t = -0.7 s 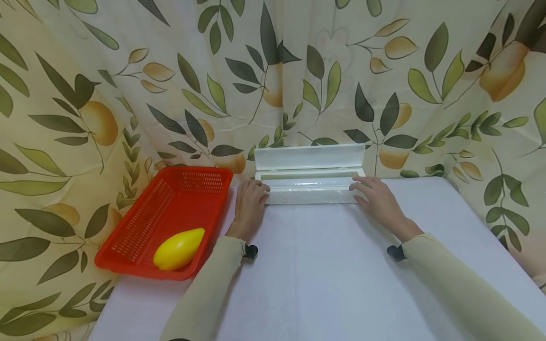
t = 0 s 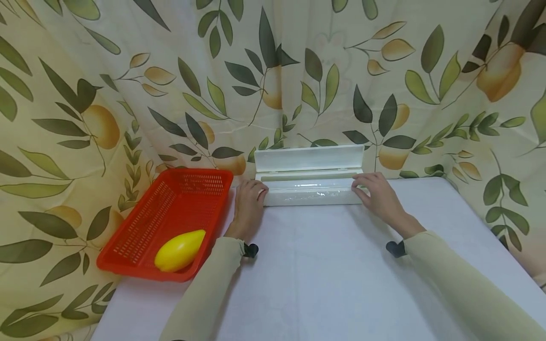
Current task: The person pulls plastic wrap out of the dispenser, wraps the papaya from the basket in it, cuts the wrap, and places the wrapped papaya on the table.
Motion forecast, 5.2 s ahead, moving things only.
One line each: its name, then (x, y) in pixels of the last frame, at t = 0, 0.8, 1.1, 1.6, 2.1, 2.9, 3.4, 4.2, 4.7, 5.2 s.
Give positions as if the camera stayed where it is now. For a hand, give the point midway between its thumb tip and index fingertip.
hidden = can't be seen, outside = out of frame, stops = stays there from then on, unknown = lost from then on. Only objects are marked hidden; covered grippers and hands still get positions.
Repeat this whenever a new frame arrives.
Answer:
clear plastic wrap sheet: (309, 193) (308, 187) (308, 186) (310, 182) (312, 178) (313, 173) (313, 168) (316, 165) (317, 164) (319, 177)
left hand: (278, 190) (275, 180) (275, 177) (274, 177) (274, 172) (271, 167) (268, 160) (266, 154) (263, 155) (262, 167)
right hand: (362, 189) (361, 178) (362, 178) (366, 173) (371, 168) (375, 163) (380, 155) (390, 149) (398, 153) (410, 168)

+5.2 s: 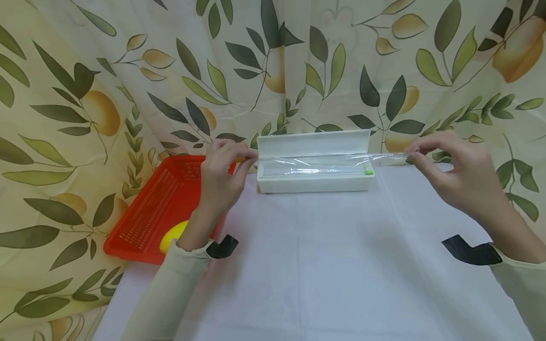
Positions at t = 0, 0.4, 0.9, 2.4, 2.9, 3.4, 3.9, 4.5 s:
clear plastic wrap sheet: (324, 165) (325, 189) (320, 220) (318, 228) stops
left hand: (265, 155) (266, 191) (270, 244) (280, 270) stops
right hand: (419, 155) (416, 188) (400, 253) (382, 283) (383, 284) (382, 280) (379, 280) (381, 268)

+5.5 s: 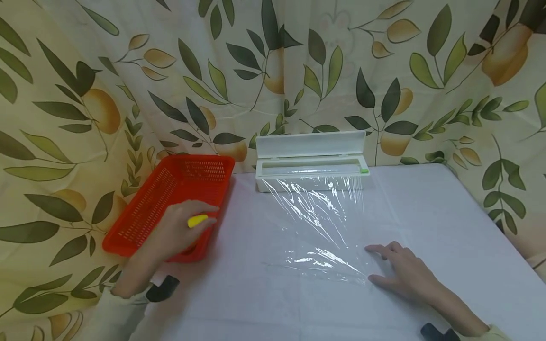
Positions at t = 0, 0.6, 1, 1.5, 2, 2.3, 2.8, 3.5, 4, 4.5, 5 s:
yellow papaya: (195, 224) (195, 224) (187, 231) (187, 231) (183, 219) (179, 200) (183, 177) (239, 169) (285, 181) (315, 202) (321, 213)
left hand: (227, 217) (205, 227) (203, 230) (205, 231) (198, 218) (193, 199) (198, 176) (252, 169) (294, 184) (323, 205) (328, 215)

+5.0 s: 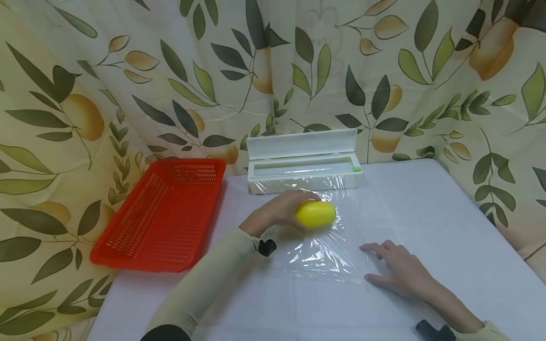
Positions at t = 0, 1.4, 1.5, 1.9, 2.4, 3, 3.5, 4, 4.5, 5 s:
clear plastic wrap sheet: (312, 233) (313, 235) (312, 235) (314, 234) (310, 233) (309, 233) (309, 234) (309, 218) (310, 210) (311, 206)
left hand: (322, 215) (325, 217) (325, 216) (321, 213) (280, 250) (273, 264) (271, 259) (270, 240) (275, 217) (275, 204)
right hand: (371, 263) (369, 262) (369, 262) (369, 259) (368, 272) (369, 281) (370, 276) (375, 256) (372, 223) (371, 205)

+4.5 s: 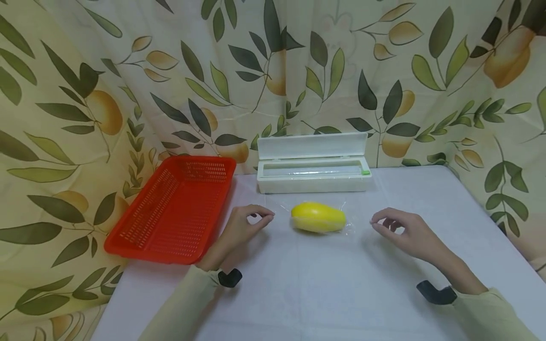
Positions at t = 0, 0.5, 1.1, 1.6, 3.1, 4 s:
left hand: (283, 216) (284, 203) (283, 194) (284, 198) (282, 204) (283, 199)
right hand: (381, 226) (380, 208) (375, 202) (372, 205) (368, 208) (364, 210)

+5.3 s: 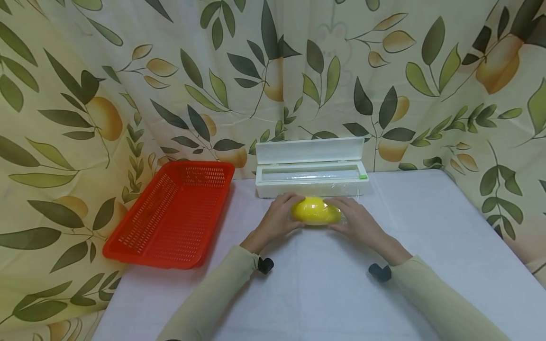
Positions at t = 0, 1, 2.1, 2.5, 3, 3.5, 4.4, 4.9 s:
yellow papaya: (317, 211) (317, 209) (316, 201) stops
left hand: (314, 212) (316, 210) (314, 200) stops
right hand: (336, 214) (334, 211) (335, 199) (334, 198) (338, 200) (358, 177) (366, 176) (366, 175)

